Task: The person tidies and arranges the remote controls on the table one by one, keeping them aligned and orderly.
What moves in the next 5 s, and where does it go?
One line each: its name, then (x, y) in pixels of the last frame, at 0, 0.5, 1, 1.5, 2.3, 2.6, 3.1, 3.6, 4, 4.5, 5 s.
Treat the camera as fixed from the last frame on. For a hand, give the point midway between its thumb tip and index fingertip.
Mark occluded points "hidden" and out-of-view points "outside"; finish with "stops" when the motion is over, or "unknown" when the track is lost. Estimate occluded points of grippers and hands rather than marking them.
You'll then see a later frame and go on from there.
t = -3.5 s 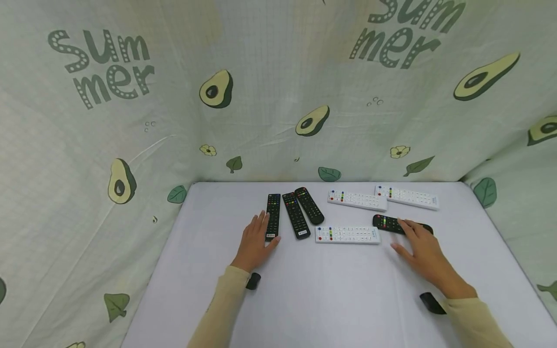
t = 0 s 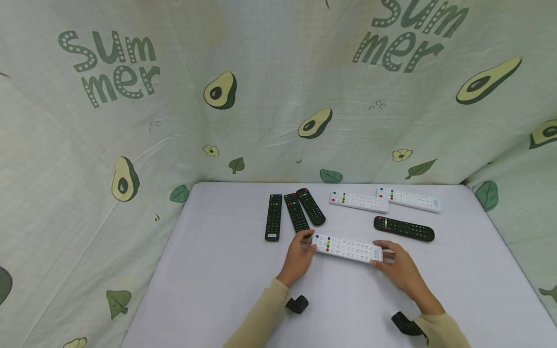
white remote control: (347, 248) (341, 254) (328, 263) (315, 271) (287, 284) (277, 286) (262, 285) (253, 284) stops
left hand: (318, 240) (308, 240) (299, 240) (291, 242) (278, 248) (272, 250) (261, 250) (257, 249) (255, 248) (256, 249) (259, 241)
right hand: (378, 255) (369, 264) (353, 277) (338, 291) (302, 310) (288, 313) (271, 313) (259, 308) (256, 306) (256, 305) (284, 288)

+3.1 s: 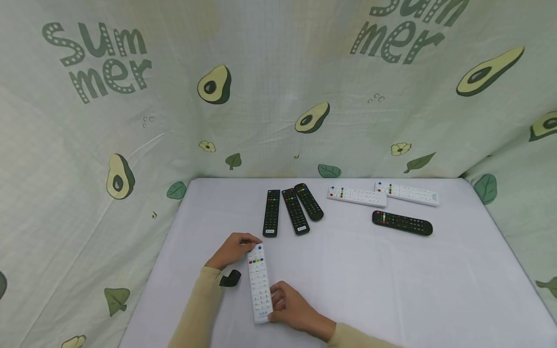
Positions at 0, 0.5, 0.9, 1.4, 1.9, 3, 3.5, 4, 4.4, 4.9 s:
white remote control: (259, 282) (250, 281) stops
left hand: (258, 247) (254, 246) (253, 245) (253, 246) (257, 238) (309, 243) (327, 249) (344, 248) (355, 241) (370, 237)
right hand: (269, 310) (257, 305) (254, 303) (254, 302) (282, 285) (386, 248) (418, 243) (437, 236) (442, 233) (440, 228)

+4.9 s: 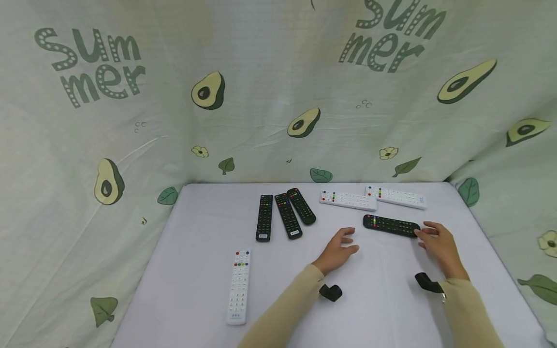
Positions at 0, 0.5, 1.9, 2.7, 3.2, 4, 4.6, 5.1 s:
black rounded remote control: (392, 226) (392, 226) (387, 231) (358, 243) (341, 254) (310, 274) (290, 285) (274, 286)
left hand: (361, 239) (366, 229) (365, 225) (336, 229) (320, 233) (297, 245) (282, 253) (272, 253)
right hand: (428, 229) (425, 225) (417, 234) (384, 248) (362, 266) (322, 288) (299, 301) (281, 303)

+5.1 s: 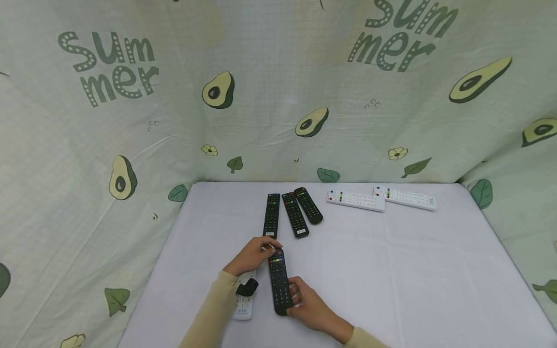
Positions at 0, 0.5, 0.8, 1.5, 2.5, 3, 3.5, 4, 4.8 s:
black rounded remote control: (279, 281) (274, 280) (276, 280) (279, 279) (277, 266) stops
left hand: (279, 251) (275, 251) (275, 252) (276, 254) (287, 249) (313, 245) (331, 245) (345, 245) (356, 236)
right hand: (287, 301) (280, 299) (278, 301) (279, 299) (309, 284) (343, 269) (374, 249) (403, 234) (406, 221)

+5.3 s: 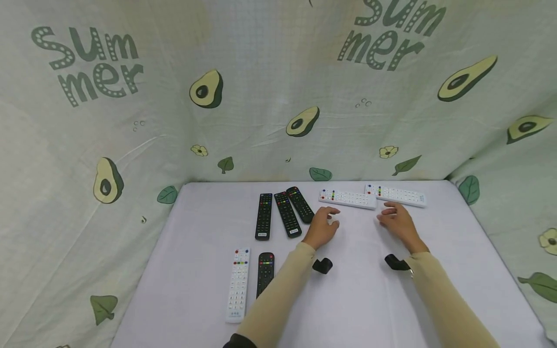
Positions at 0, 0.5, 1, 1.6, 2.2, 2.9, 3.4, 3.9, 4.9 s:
white remote control: (347, 198) (347, 198) (348, 199) (348, 200) (350, 204) (352, 216) (347, 229) (338, 242) (312, 274)
left hand: (343, 219) (334, 204) (330, 200) (333, 202) (332, 204) (324, 208) (318, 215) (312, 221) (303, 238)
right hand: (387, 212) (381, 209) (379, 206) (380, 205) (382, 210) (384, 223) (378, 239) (364, 259) (328, 301)

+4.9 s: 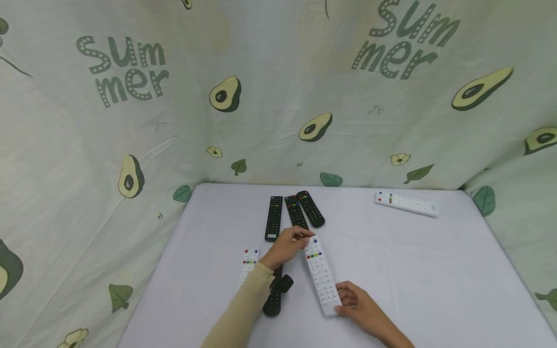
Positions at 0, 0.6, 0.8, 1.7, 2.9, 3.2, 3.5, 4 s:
white remote control: (321, 275) (310, 283) (308, 284) (301, 286) (302, 290) stops
left hand: (313, 240) (309, 248) (307, 249) (305, 252) (316, 248) (327, 246) (337, 243) (350, 239)
right hand: (336, 303) (320, 314) (318, 314) (310, 305) (336, 287) (365, 270) (397, 253) (427, 232)

